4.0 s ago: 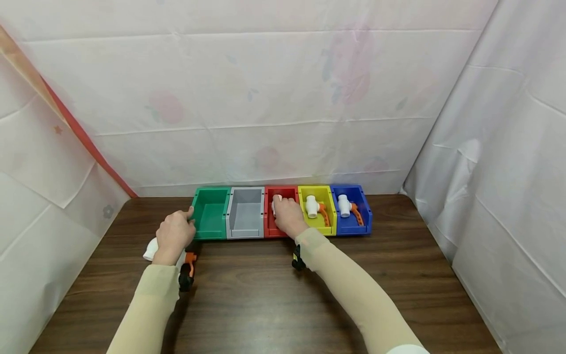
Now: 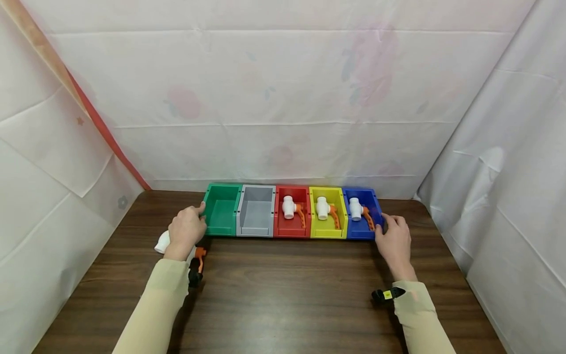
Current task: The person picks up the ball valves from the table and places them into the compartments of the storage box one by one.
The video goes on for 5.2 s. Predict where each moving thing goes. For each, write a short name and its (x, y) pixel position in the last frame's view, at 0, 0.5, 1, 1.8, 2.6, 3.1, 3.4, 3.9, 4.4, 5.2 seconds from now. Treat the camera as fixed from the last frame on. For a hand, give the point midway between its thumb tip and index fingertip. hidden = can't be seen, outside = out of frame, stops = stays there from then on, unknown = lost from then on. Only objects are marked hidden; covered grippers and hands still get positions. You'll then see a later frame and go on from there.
left hand: (194, 211) (195, 209) (194, 213) (189, 235) (189, 261) (187, 259) (188, 260) (190, 261) (188, 263) (191, 253)

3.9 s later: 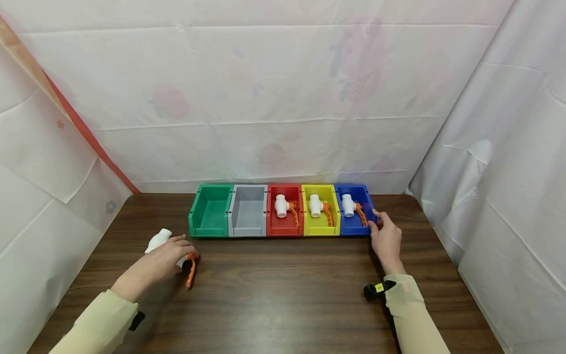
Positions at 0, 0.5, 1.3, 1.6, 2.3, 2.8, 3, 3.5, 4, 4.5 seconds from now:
white ball valve with orange handle: (183, 260) (183, 259) (183, 252) (190, 239) (208, 220) (222, 211) (226, 208) (238, 205) (244, 205) (249, 207)
left hand: (181, 265) (180, 266) (182, 256) (188, 242) (204, 219) (217, 210) (222, 207) (235, 206) (242, 206) (245, 210)

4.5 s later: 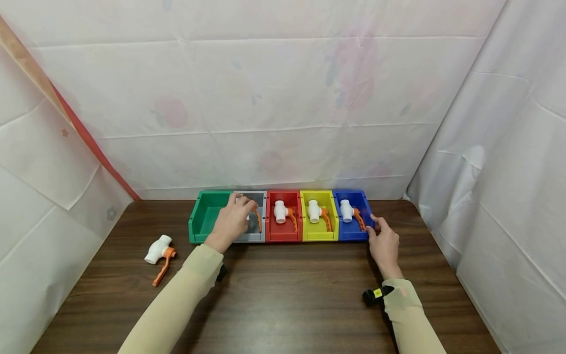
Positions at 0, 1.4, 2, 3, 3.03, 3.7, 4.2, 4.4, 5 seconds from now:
left hand: (244, 215) (247, 217) (249, 217) (238, 212) (236, 211) (197, 216) (170, 237) (165, 245) (155, 258)

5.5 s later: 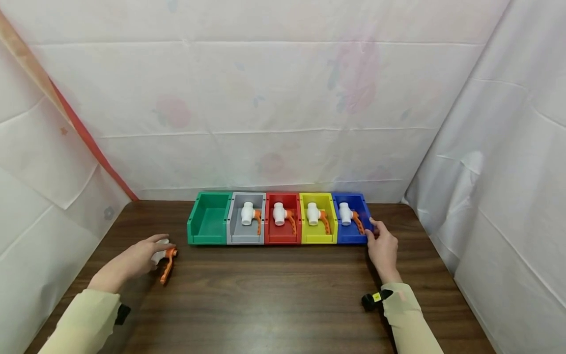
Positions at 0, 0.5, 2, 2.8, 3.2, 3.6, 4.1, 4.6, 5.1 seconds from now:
white ball valve with orange handle: (160, 254) (160, 254) (162, 232) (179, 214) (188, 210) (197, 208) (209, 210) (215, 210) (217, 210)
left hand: (155, 258) (155, 259) (157, 234) (172, 215) (181, 211) (190, 210) (202, 213) (206, 215) (208, 215)

